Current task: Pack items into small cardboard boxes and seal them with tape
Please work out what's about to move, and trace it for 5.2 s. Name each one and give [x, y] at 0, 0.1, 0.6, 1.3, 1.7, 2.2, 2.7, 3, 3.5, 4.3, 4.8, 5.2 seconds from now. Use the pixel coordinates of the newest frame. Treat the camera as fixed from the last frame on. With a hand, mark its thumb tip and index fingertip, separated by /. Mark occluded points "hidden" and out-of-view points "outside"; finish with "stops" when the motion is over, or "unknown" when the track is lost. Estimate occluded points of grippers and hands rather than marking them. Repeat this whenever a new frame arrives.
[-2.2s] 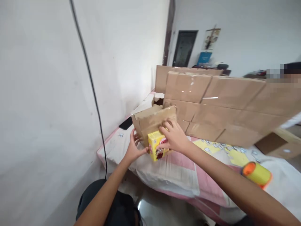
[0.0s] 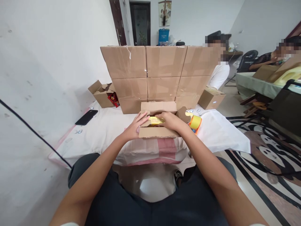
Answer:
long brown cardboard box: [158, 125] [158, 125] [160, 124] [159, 123] [159, 125] [161, 125] [161, 125] [162, 126] [162, 126] [163, 127] stops
yellow snack box: [155, 121] [155, 121] [157, 119] [159, 116] hidden hidden hidden hidden hidden hidden hidden hidden
tape dispenser with yellow roll: [194, 124] [194, 124] [194, 124] [194, 124] [194, 124] [194, 124] [194, 124] [194, 124] [194, 128] [203, 129] [210, 128] [208, 133]
left hand: [148, 137]/[150, 116] [148, 137]/[150, 117] [142, 124]/[148, 114] [142, 121]/[136, 106] [143, 121]/[146, 118] [158, 127]/[158, 118] [157, 127]/[158, 119] [156, 127]/[158, 119] [157, 128]/[158, 119] [173, 127]/[173, 120] [203, 134]/[201, 134] [208, 136]/[208, 141]
right hand: [158, 124]/[154, 119] [157, 124]/[154, 119] [188, 112]/[179, 112] [175, 111]/[177, 102] [176, 115]/[172, 114] [173, 118]/[169, 116] [173, 119]/[169, 116] [181, 117]/[178, 115] [191, 123]/[198, 117] [199, 125]/[212, 113] [207, 126]/[220, 112] [223, 121]/[218, 127]

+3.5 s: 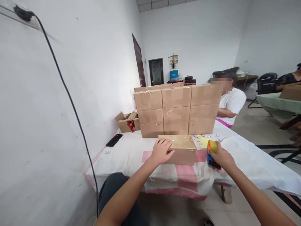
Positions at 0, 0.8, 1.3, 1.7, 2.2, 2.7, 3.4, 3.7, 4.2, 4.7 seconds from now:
tape dispenser with yellow roll: [214, 154] [221, 154] [227, 152] [227, 158] [224, 158] [223, 155] [236, 154] [238, 155] [228, 157] [218, 165]
left hand: [173, 151]/[174, 143] [188, 150]/[187, 144] [221, 159]/[219, 160] [226, 161]/[228, 168] [224, 160]/[226, 166] [220, 162]/[221, 167] [221, 179]/[225, 185] [219, 178]/[222, 185] [219, 175]/[218, 184] [219, 174]/[217, 185]
right hand: [209, 148]/[216, 142] [214, 149]/[226, 137] [221, 150]/[234, 137] [238, 145]/[235, 152] [236, 147]/[220, 151] [230, 148]/[220, 155] [247, 143]/[232, 150] [251, 144]/[232, 147] [237, 144]/[224, 147] [220, 150]/[215, 152]

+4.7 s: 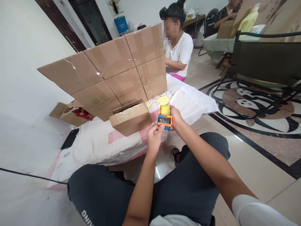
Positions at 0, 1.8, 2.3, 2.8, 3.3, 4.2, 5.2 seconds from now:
tape dispenser with yellow roll: [165, 117] [164, 116] [166, 115] [185, 99] [163, 106] [163, 103] [163, 103]
strip of clear tape: hidden hidden hidden [151, 126] [137, 134] [131, 131] [125, 120]
left hand: [163, 125]/[164, 133] [165, 128]/[161, 136] [162, 127]/[164, 134] [149, 127]/[151, 136] [134, 132]/[137, 131] [133, 135]/[137, 134] [112, 123]/[110, 121]
right hand: [167, 104]/[163, 107] [170, 104]/[164, 106] [168, 103]/[164, 105] [195, 81]/[185, 88] [164, 95]/[168, 96] [128, 127]/[129, 131] [137, 111]/[137, 111]

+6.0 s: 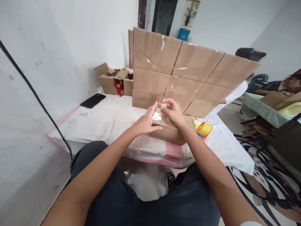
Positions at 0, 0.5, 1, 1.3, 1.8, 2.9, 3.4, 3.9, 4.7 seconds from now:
left hand: [161, 129]/[158, 103] [161, 130]/[159, 112] [155, 117]/[153, 122] [155, 118]/[154, 122] [156, 119]/[153, 124] [154, 120]/[149, 125] [155, 120]/[158, 112] [154, 118]/[158, 110] [154, 119]/[156, 110]
right hand: [160, 108]/[163, 103] [158, 110]/[161, 105] [158, 111]/[161, 105] [159, 111]/[161, 105] [157, 111]/[162, 106] [159, 112]/[161, 108] [160, 112]/[159, 112] [160, 115]/[157, 117] [167, 126]/[166, 127]

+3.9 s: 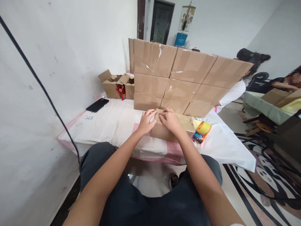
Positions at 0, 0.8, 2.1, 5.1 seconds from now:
long brown cardboard box: [168, 126] [171, 127] [184, 130] hidden
red snack bag: [121, 92] [121, 92] [121, 92] [114, 95]
right hand: [160, 115]/[158, 118] [167, 125]/[166, 127] [193, 152]/[208, 126] [116, 96]/[115, 94]

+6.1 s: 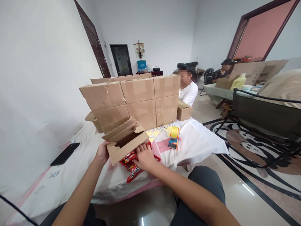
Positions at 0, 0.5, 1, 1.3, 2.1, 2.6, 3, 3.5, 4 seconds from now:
brown cardboard box with notched flaps: hidden [124, 139] [130, 146] [134, 150] [132, 153] stops
red snack bag: [136, 163] [141, 169] [111, 134] [122, 151] [126, 156] [130, 153] stops
right hand: [132, 161]/[136, 151] [134, 164]/[141, 158] [130, 137]/[128, 131] [134, 144]/[129, 146] [140, 148]/[140, 152] [145, 145]/[143, 148] [139, 146]/[142, 148] [134, 148]/[142, 146] [134, 150]/[145, 148]

